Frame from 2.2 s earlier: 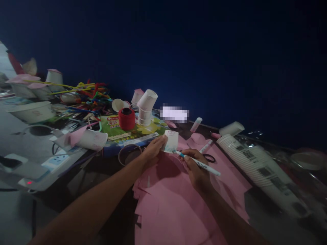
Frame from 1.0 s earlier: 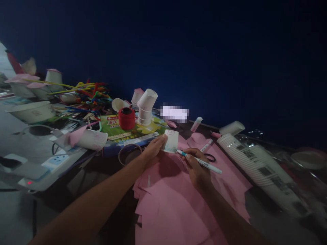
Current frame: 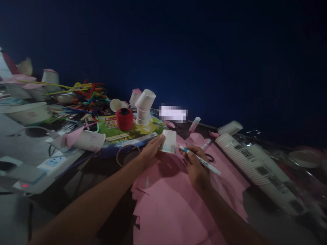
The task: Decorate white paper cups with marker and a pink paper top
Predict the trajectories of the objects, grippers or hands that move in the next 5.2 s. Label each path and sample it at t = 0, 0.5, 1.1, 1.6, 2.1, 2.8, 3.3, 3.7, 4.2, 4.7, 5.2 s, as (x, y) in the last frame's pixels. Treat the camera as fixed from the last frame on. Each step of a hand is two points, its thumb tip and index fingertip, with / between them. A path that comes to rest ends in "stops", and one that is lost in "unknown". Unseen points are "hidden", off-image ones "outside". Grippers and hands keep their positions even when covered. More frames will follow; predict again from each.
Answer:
right hand: (189, 152)/(187, 149) (191, 151)/(187, 146) (187, 150)/(187, 146) (184, 156)/(184, 153) (183, 159)/(182, 154) (183, 155)/(182, 153) (182, 156)/(181, 154) (182, 155)/(181, 154) stops

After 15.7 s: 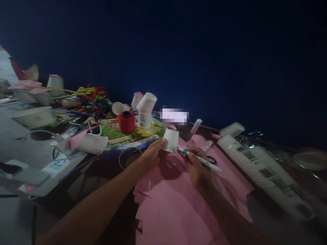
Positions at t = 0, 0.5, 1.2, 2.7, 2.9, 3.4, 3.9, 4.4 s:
right hand: (188, 152)/(188, 151) (189, 153)/(188, 152) (188, 154)/(186, 152) (186, 155)/(185, 153) (187, 156)/(185, 153) (183, 158)/(182, 156) (186, 156)/(184, 154) (186, 156)/(185, 154)

